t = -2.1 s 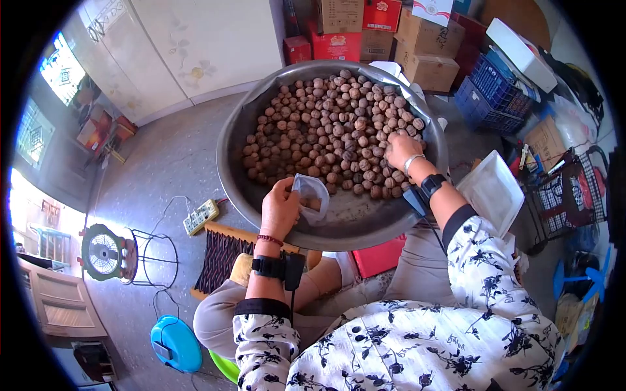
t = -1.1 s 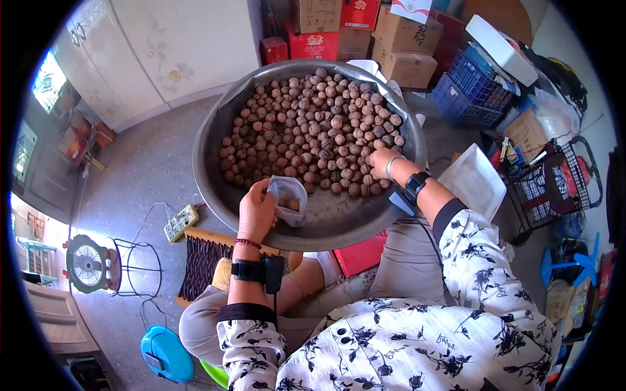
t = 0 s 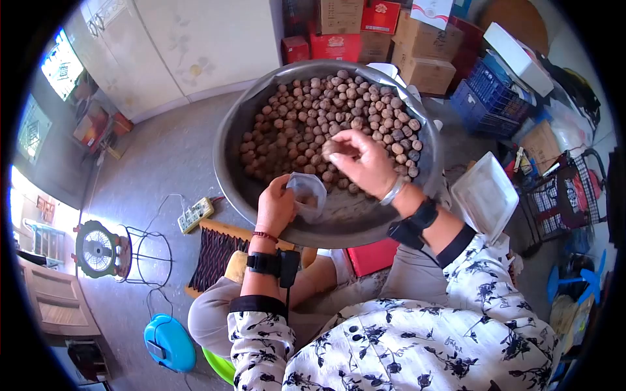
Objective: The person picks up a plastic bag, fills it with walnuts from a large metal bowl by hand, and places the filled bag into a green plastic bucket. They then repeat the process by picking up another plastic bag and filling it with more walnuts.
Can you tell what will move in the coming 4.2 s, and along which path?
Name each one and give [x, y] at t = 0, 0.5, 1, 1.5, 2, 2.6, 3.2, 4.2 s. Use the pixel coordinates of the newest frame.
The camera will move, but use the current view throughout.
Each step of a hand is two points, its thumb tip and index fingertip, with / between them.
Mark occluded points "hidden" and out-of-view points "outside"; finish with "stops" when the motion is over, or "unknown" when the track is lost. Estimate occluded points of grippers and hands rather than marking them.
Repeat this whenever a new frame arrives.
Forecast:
brown walnut: hidden hidden hidden hidden hidden [344, 154] [323, 135] hidden
right hand: [332, 158]/[332, 145] [373, 138]/[374, 134] [376, 147]/[375, 143] [347, 144]/[346, 134] [333, 146]/[335, 140] [349, 156]/[346, 148] [325, 137]/[324, 127] [348, 143]/[348, 135]

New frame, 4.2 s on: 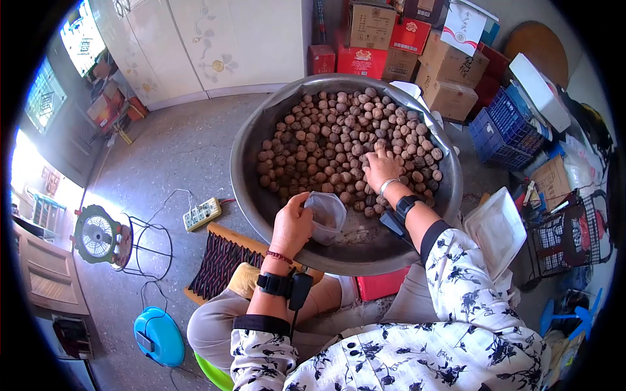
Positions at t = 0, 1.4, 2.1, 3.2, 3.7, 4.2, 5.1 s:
right hand: [369, 164]/[370, 157] [332, 184]/[329, 174] [380, 161]/[388, 156] [356, 162]/[349, 152] [369, 150]/[369, 149] [386, 174]/[384, 167] [355, 171]/[347, 158]

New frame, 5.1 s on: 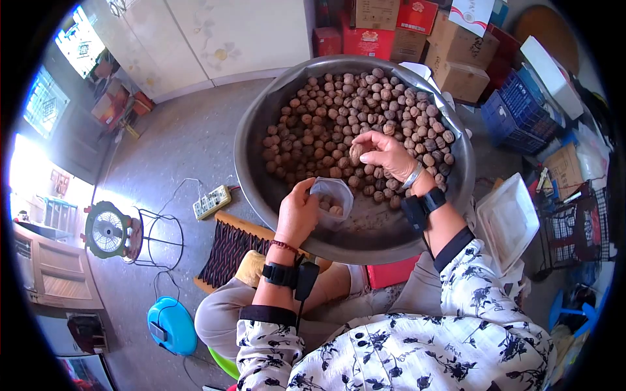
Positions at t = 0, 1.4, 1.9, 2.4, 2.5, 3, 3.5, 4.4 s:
brown walnut: hidden [371, 157] [345, 163] [335, 205] [335, 205] [335, 205] [334, 205] hidden
right hand: [362, 155]/[354, 141] [369, 157]/[370, 149] [351, 162]/[344, 153] [389, 130]/[392, 128] [396, 130]/[398, 127] [396, 137]/[387, 122] [382, 132]/[387, 125] [385, 134]/[386, 131]

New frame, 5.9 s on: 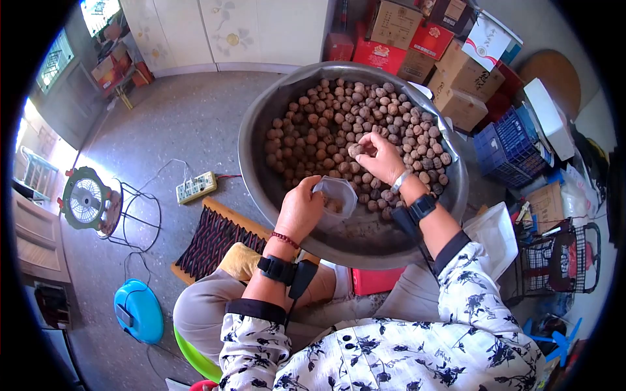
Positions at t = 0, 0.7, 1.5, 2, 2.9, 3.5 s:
brown walnut: hidden hidden [361, 159] [334, 182] [342, 205] hidden
brown walnut: hidden hidden hidden hidden [365, 159] [329, 199]
right hand: [358, 153]/[363, 142] [380, 146]/[380, 142] [360, 162]/[362, 153] [349, 169]/[347, 159] [365, 160]/[371, 151] [352, 168]/[355, 162]

